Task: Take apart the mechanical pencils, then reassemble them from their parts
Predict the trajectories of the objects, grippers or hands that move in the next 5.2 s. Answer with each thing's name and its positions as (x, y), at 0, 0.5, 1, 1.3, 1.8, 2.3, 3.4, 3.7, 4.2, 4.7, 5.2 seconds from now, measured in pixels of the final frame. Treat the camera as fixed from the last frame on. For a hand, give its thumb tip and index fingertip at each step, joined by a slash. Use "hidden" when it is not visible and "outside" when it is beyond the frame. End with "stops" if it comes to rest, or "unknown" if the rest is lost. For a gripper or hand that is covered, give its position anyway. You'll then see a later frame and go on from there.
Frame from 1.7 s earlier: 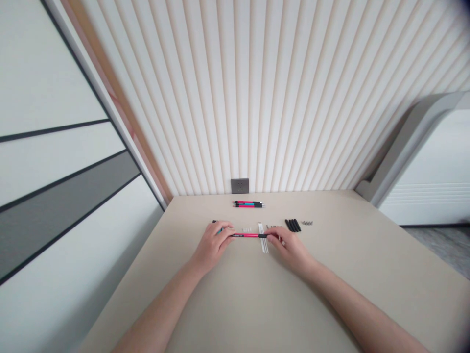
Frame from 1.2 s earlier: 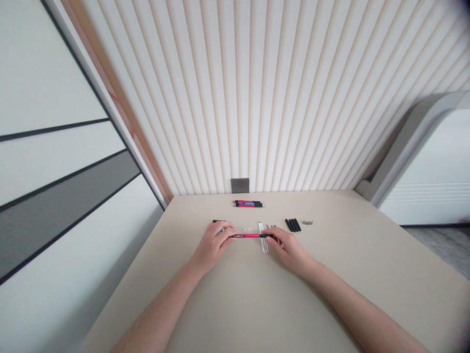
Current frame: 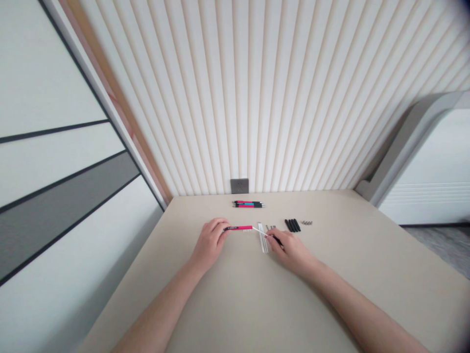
pink pencil barrel: (239, 227) (242, 232) (245, 234) (247, 239) (245, 244) (246, 240) (205, 232) (202, 230) (206, 235) (210, 242) (204, 235)
black pencil grip section: (278, 240) (280, 239) (281, 243) (276, 247) (271, 254) (274, 250) (274, 252) stops
thin white refill tube: (262, 232) (270, 232) (271, 236) (268, 242) (264, 248) (267, 244) (265, 248) (265, 250) stops
small white plastic cap: (254, 227) (260, 229) (265, 231) (263, 237) (257, 243) (261, 239) (258, 245) (257, 247) stops
left hand: (229, 232)/(232, 228) (231, 235)/(235, 232) (233, 237)/(236, 234) (236, 241)/(238, 238) (239, 241)/(240, 239) (236, 235)/(238, 235) (201, 223)/(200, 228) (196, 222)/(197, 229) (201, 228)/(202, 234) (207, 231)/(205, 238) (203, 227)/(203, 232)
right hand: (270, 238)/(266, 240) (270, 235)/(264, 229) (266, 240)/(261, 239) (260, 245)/(256, 249) (256, 254)/(261, 266) (258, 248)/(263, 260) (259, 250)/(262, 260) (258, 252)/(263, 263) stops

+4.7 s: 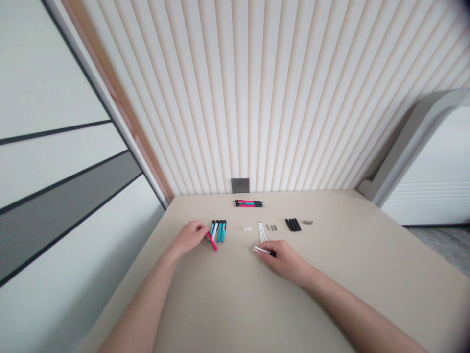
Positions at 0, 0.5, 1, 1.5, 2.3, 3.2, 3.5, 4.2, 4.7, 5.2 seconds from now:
pink pencil barrel: (211, 240) (205, 233) (201, 231) (207, 232) stops
black pencil grip section: (273, 253) (274, 254) (272, 255) (272, 256) (271, 256) (272, 249) (270, 253) (274, 244) (271, 246) (271, 249)
thin white refill tube: (264, 250) (264, 251) (263, 253) (262, 254) (261, 253) (264, 244) (262, 247) (261, 235) (257, 241) (256, 242)
small white plastic cap: (256, 247) (256, 249) (255, 250) (254, 251) (253, 251) (258, 240) (254, 243) (239, 229) stops
left hand: (207, 229)/(206, 237) (203, 225)/(204, 231) (203, 220)/(205, 218) (210, 219)/(211, 223) (209, 223)/(209, 227) (247, 242)/(251, 239) (252, 245)/(255, 250) (240, 230)/(240, 233) stops
right hand: (258, 253)/(262, 262) (258, 253)/(260, 263) (259, 254)/(259, 263) (259, 255)/(258, 263) (258, 255)/(257, 263) (256, 245)/(256, 256) (255, 249)/(249, 255) (264, 236)/(258, 238) (261, 243)/(254, 243) (261, 245)/(254, 245)

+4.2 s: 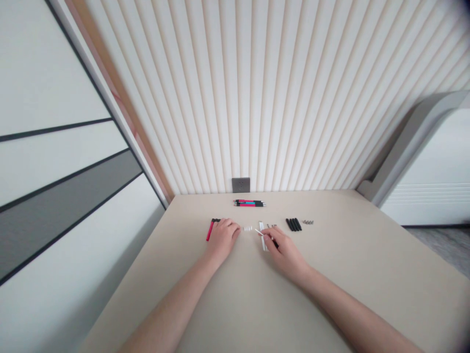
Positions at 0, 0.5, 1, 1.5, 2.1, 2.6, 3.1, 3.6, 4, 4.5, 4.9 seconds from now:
black pencil grip section: (275, 243) (273, 246) (272, 248) (280, 241) (259, 240) (244, 240) (245, 240) (246, 241) (247, 242) (250, 247) (251, 247)
thin white refill tube: (263, 234) (259, 240) (258, 241) (268, 231) (260, 240) (274, 225) (268, 236) (266, 234) stops
left hand: (241, 229)/(241, 233) (241, 231)/(241, 233) (242, 232)/(241, 235) (251, 239)/(251, 242) (260, 250)/(260, 247) (247, 241)/(247, 240) (248, 243)/(248, 242) (248, 244)/(249, 242) (248, 244)/(250, 243) (250, 250)/(249, 249) (252, 250)/(250, 247)
right hand: (265, 236)/(259, 237) (262, 242)/(255, 242) (263, 244)/(255, 244) (269, 233)/(264, 232) (260, 245)/(258, 246) (278, 226)/(274, 225) (274, 240)/(267, 243) (272, 240)/(264, 240) (269, 242)/(262, 239) (255, 254)/(249, 246) (258, 251)/(251, 249)

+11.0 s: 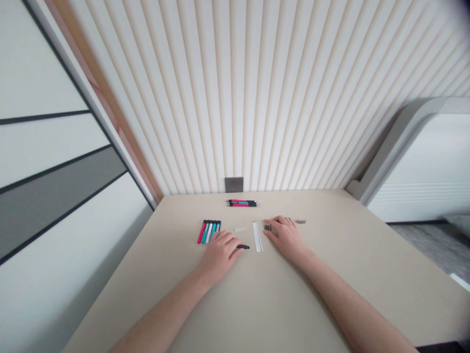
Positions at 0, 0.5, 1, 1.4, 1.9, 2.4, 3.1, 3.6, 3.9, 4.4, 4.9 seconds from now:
right hand: (267, 231)/(265, 223) (266, 230)/(264, 226) (270, 231)/(270, 226) (272, 232)/(271, 230) (272, 232)/(271, 232) (270, 230)/(268, 225) (266, 233)/(261, 226) (267, 232)/(263, 228) (266, 231)/(263, 230) (284, 224)/(278, 223) (286, 227)/(280, 228)

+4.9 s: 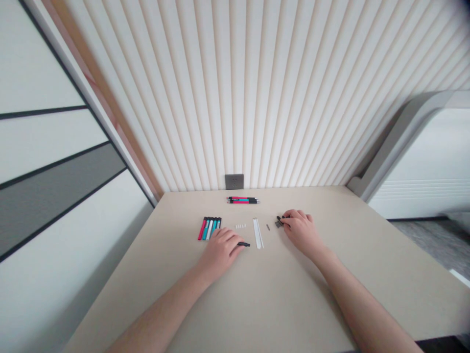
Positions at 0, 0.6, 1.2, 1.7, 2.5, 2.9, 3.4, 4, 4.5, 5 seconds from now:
bunch of small metal springs: (278, 224) (278, 224) (274, 226) (272, 227) stops
right hand: (286, 224)/(280, 225) (285, 224)/(279, 225) (283, 225)/(278, 226) (279, 227)/(278, 229) (276, 228)/(276, 230) (275, 228)/(275, 231) (274, 229)/(271, 222) (273, 229)/(270, 225) (272, 228)/(269, 226) (271, 227)/(268, 222)

